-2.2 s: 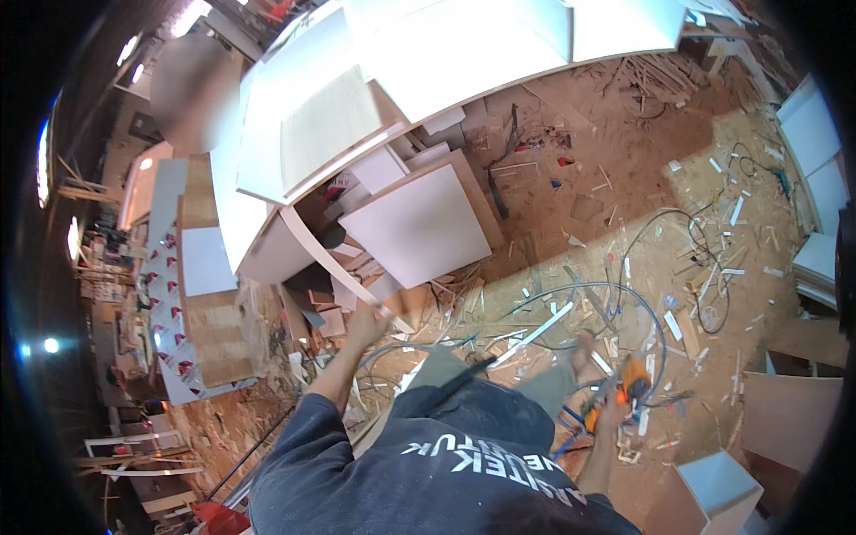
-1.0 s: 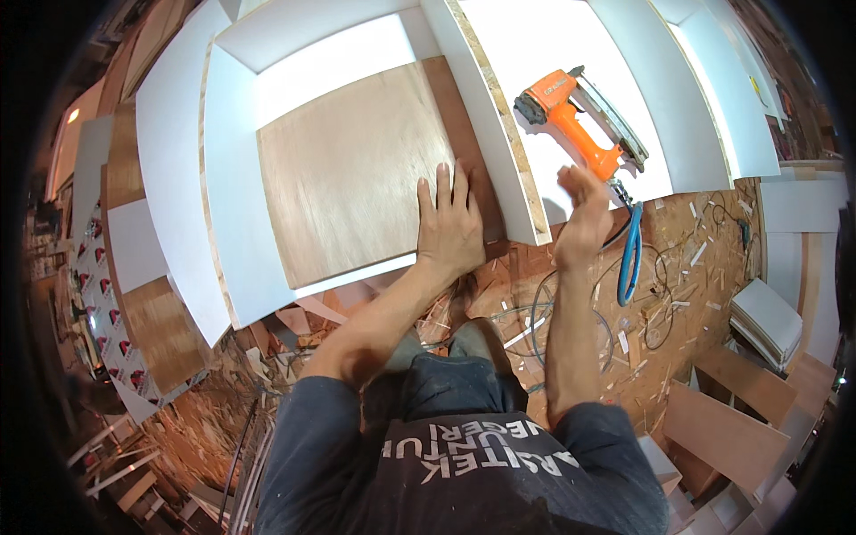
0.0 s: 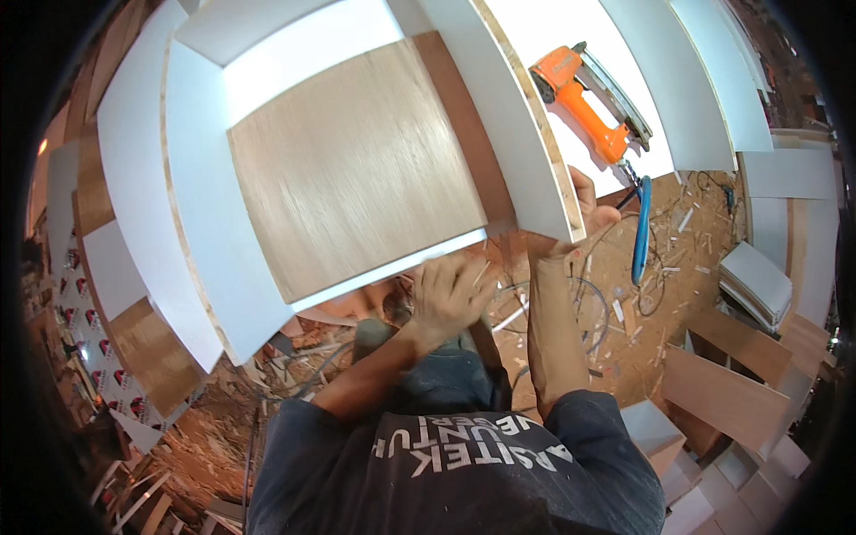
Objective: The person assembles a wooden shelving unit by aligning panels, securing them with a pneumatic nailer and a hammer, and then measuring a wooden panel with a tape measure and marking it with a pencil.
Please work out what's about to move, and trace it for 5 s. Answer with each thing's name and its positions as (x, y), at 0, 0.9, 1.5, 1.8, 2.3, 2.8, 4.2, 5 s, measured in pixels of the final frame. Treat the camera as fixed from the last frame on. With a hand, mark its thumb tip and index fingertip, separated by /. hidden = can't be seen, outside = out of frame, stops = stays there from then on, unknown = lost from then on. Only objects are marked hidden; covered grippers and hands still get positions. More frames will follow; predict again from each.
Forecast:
orange pneumatic nail gun: (586, 103) (586, 103) (586, 103) (586, 103) (586, 103) (586, 103) (586, 103) (572, 86)
left hand: (482, 283)/(476, 260) (476, 213)/(474, 191) (475, 208)/(473, 187) (475, 207)/(472, 187) (479, 212)/(475, 188) (480, 233)/(459, 210) (477, 214)/(471, 198) (596, 104)/(556, 106)
right hand: (617, 221)/(559, 172) (587, 277)/(609, 181) (521, 143)/(504, 135) (534, 211)/(527, 204) (526, 209)/(524, 206) (529, 206)/(524, 206) (533, 204)/(529, 207) (512, 215)/(506, 184)

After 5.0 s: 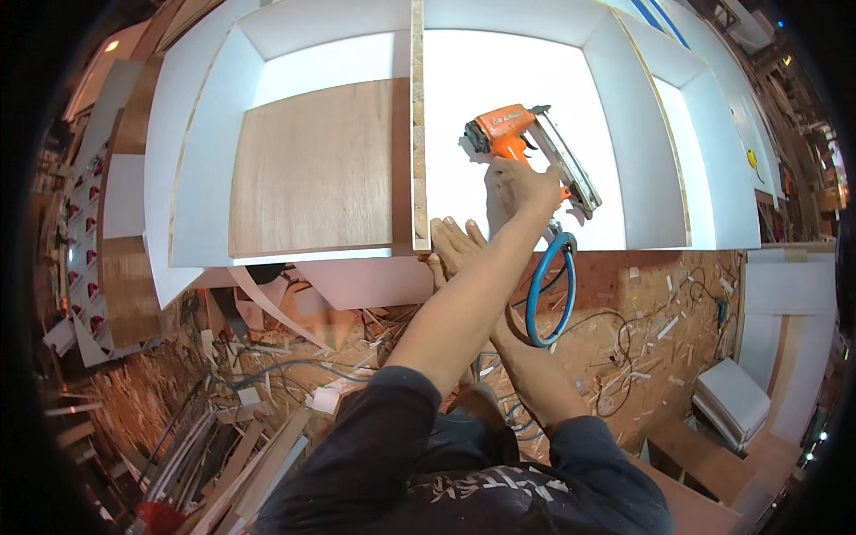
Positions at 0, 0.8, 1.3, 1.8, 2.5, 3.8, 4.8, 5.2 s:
orange pneumatic nail gun: (526, 150) (336, 328) (394, 334) (426, 294) (452, 276) (451, 272) (410, 368) (403, 370)
blue air hose: (551, 294) (391, 436) (422, 396) (435, 364) (448, 347) (444, 340) (442, 384) (476, 413)
left hand: (545, 169)/(509, 168) (355, 335)/(367, 323) (383, 330)/(398, 312) (418, 284)/(436, 269) (446, 267)/(465, 271) (444, 264)/(461, 267) (387, 362)/(405, 363) (388, 368)/(394, 368)
right hand: (434, 255)/(436, 227) (446, 244)/(444, 238) (447, 238)/(448, 237) (454, 232)/(468, 228) (456, 228)/(475, 232) (448, 228)/(469, 234) (470, 319)/(483, 293) (537, 411)/(550, 375)

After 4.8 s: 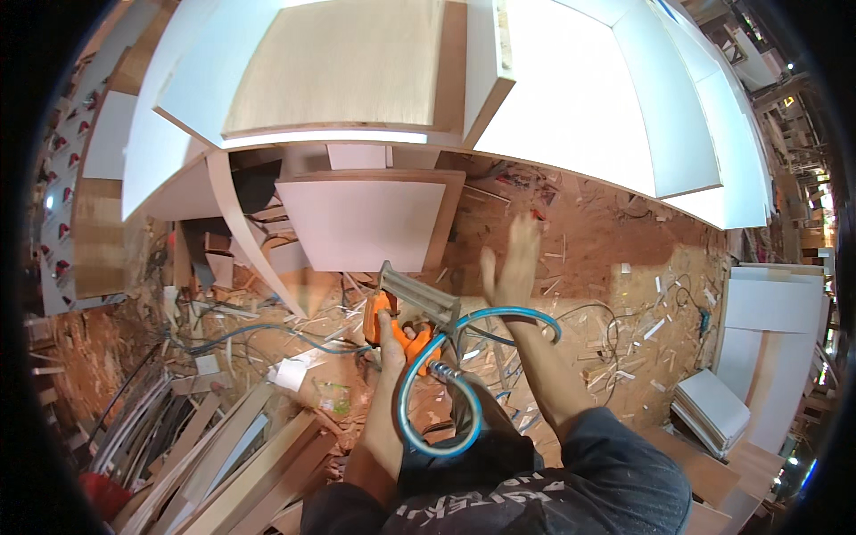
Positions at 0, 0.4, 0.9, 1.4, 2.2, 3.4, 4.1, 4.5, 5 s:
orange pneumatic nail gun: (405, 318) (409, 297) (343, 292) (256, 261) (479, 322) (537, 251) (424, 217) (408, 229) (411, 230)
blue air hose: (435, 348) (530, 395) (566, 373) (470, 458) (540, 403) (605, 320) (547, 315) (550, 278) (538, 280)
left hand: (378, 310)/(399, 313) (394, 295)/(397, 301) (289, 286)/(313, 292) (272, 251)/(274, 256) (453, 145)/(440, 104) (453, 144)/(454, 99) (455, 103)/(519, 24) (463, 85)/(497, 2) (460, 79)/(498, 2)
right hand: (488, 257)/(507, 225) (557, 372)/(575, 328) (588, 331)/(579, 324) (577, 368)/(581, 352) (471, 335)/(486, 324) (528, 250)/(517, 248) (400, 226)/(412, 217) (378, 226)/(398, 215) (387, 230)/(401, 220)

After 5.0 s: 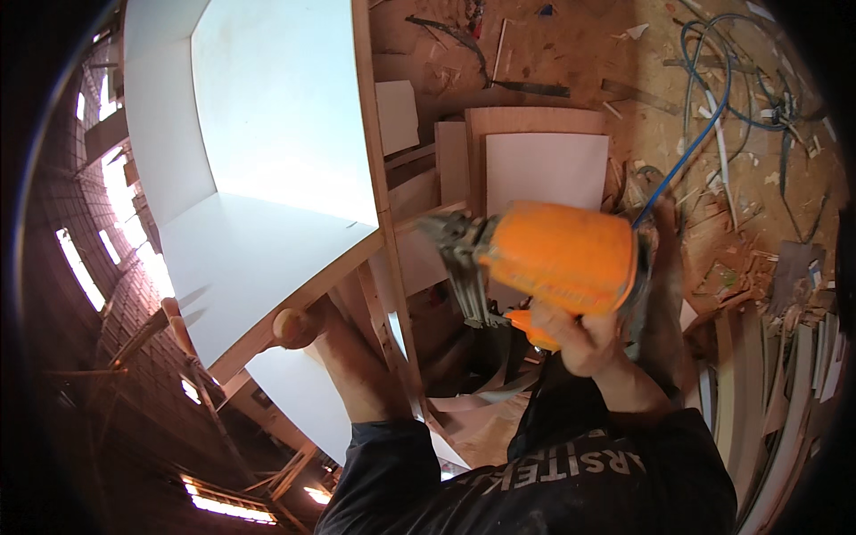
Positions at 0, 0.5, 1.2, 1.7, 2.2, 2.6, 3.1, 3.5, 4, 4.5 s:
orange pneumatic nail gun: (546, 265) (433, 241) (412, 251) (406, 248) (426, 235) (628, 159) (735, 148) (728, 153) (718, 160) (718, 160)
blue air hose: (689, 150) (609, 156) (614, 173) (620, 175) (634, 169) (791, 263) (742, 55) (740, 28) (740, 28) hidden
left hand: (278, 333)/(179, 324) (213, 372)/(146, 349) (212, 390)/(144, 356) (193, 401)/(141, 368) (222, 356)/(152, 350) (312, 312)/(198, 315) (405, 251)/(374, 244) (428, 250)/(405, 232) (424, 218)/(298, 213) (436, 215)/(305, 209)
right hand: (538, 310)/(527, 282) (473, 243)/(437, 229) (457, 243)/(413, 236) (447, 244)/(409, 236) (459, 229)/(434, 222) (624, 190)/(624, 160) (738, 165)/(745, 166) (658, 117)/(643, 101) (383, 188)/(387, 188) (404, 188)/(398, 187)

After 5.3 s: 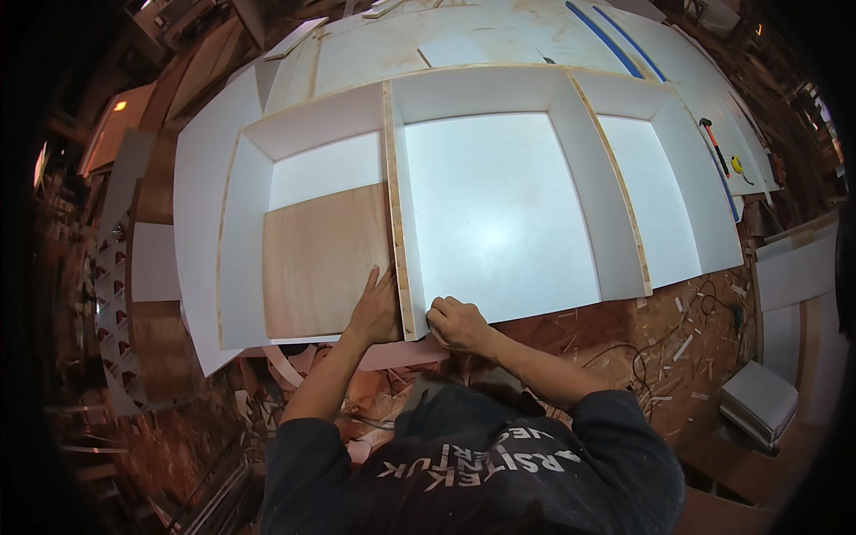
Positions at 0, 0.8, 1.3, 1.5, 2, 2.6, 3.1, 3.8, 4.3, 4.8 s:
claw hammer with orange and black handle: (714, 144) (714, 144) (714, 144) (714, 144) (714, 144) (709, 143) (726, 131) (490, 340) (468, 337) (463, 343)
left hand: (411, 321)/(412, 275) (408, 318)/(411, 266) (421, 324)/(417, 275) (420, 326)/(418, 289) (403, 337)/(391, 299) (514, 420)/(491, 415) (506, 398)/(482, 407) (400, 321)/(413, 315) (395, 319)/(408, 312) (398, 312)/(410, 304)
right hand: (434, 325)/(437, 319) (439, 324)/(441, 321) (435, 319)/(437, 313) (434, 327)/(435, 320) (658, 307)/(667, 291) (723, 175)/(723, 174) (739, 146)/(735, 151) (501, 363)/(499, 335) (466, 363)/(467, 341) (454, 367)/(463, 343)

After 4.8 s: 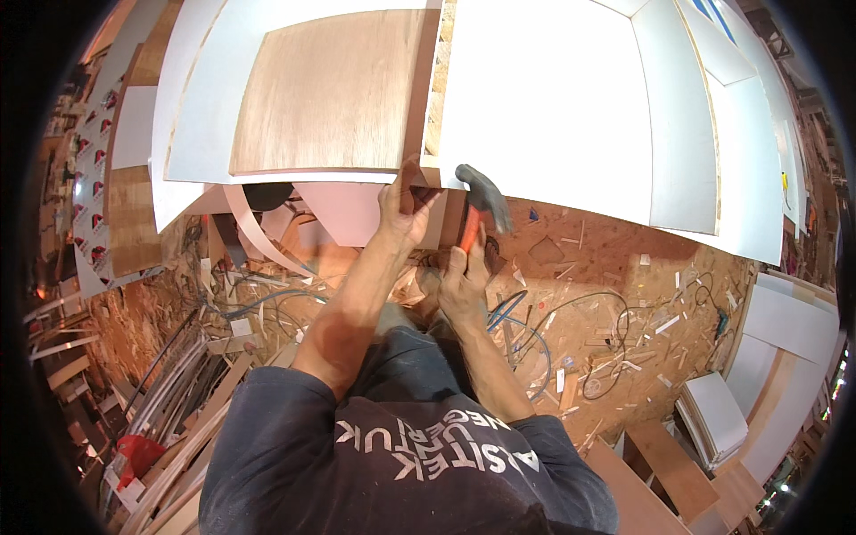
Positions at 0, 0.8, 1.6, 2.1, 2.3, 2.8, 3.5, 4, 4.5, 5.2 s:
claw hammer with orange and black handle: (473, 221) (465, 215) (463, 208) (462, 203) (458, 203) (462, 203) (502, 260) (384, 161) (364, 152) (375, 117)
left hand: (403, 161)/(419, 157) (400, 161)/(418, 157) (401, 165)/(421, 161) (407, 166)/(425, 161) (405, 164)/(424, 159) (400, 165)/(424, 162) (389, 162)/(407, 162) (386, 145)/(410, 159) (382, 162)/(362, 130) (393, 136)/(378, 117)
right hand: (457, 248)/(475, 220) (454, 245)/(475, 219) (452, 253)/(474, 222) (453, 253)/(478, 215) (456, 253)/(480, 210) (462, 254)/(484, 210) (496, 282)/(488, 275) (410, 200)/(407, 184) (410, 207)/(396, 208) (418, 177)/(432, 155)

